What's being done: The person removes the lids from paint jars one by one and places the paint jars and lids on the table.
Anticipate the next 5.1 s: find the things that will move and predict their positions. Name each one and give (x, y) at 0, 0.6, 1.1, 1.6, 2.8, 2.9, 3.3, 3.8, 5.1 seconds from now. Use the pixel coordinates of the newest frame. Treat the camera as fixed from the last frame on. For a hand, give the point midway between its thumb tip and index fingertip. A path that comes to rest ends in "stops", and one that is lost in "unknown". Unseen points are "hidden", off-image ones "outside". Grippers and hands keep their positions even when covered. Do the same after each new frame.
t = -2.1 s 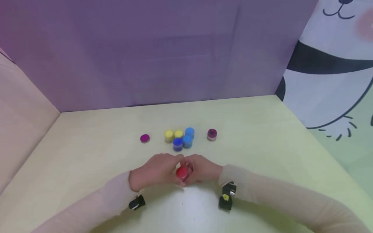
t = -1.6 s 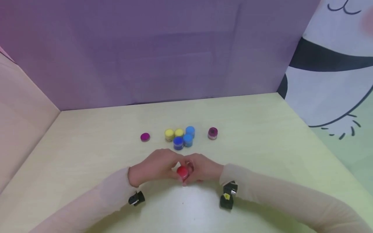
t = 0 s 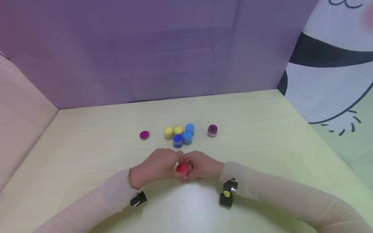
red paint jar: (182, 172) (183, 172) (183, 173) (183, 172) (183, 173) (182, 173) (183, 172) (182, 173) (195, 156)
red jar lid: (182, 168) (182, 169) (182, 170) (182, 169) (182, 168) (182, 168) (182, 168) (180, 164) (154, 150)
left hand: (185, 171) (185, 172) (181, 171) (184, 171) (184, 170) (184, 172) (185, 172) (182, 167) (157, 152)
right hand: (181, 174) (181, 175) (181, 175) (180, 174) (182, 175) (182, 175) (182, 174) (181, 174) (195, 160)

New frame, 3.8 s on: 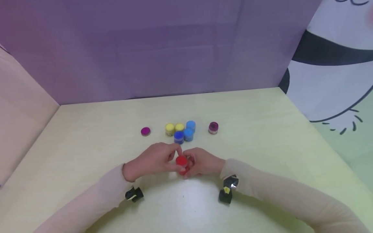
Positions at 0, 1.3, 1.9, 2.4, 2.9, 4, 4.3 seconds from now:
red paint jar: (183, 170) (196, 153) (214, 142) (227, 131) (225, 128) stops
red jar lid: (181, 161) (156, 146) (147, 141) (146, 141) (146, 141) (143, 141) (143, 141)
left hand: (183, 164) (158, 148) (149, 143) (148, 143) (148, 142) (179, 139) (179, 139)
right hand: (182, 171) (196, 157) (213, 145) (227, 134) (226, 132) (224, 131) (223, 131)

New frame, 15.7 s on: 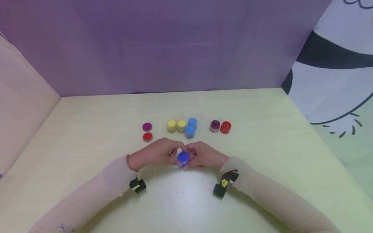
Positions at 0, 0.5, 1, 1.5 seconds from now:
dark blue jar lid: (184, 157) (183, 156) (178, 152) (165, 148)
left hand: (185, 158) (186, 158) (179, 155) (167, 151)

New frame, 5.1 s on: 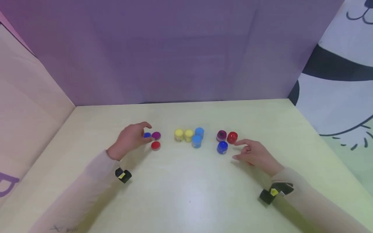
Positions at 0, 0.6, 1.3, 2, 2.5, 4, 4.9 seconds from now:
yellow paint jar with lid: (179, 135) (179, 135) (179, 135) (179, 135) (176, 137) (193, 170) (193, 172)
left hand: (153, 134) (169, 137) (179, 134) (182, 137) (179, 139) (197, 172) (197, 175)
right hand: (234, 150) (223, 153) (208, 159) (209, 161) (208, 161) (194, 173) (193, 177)

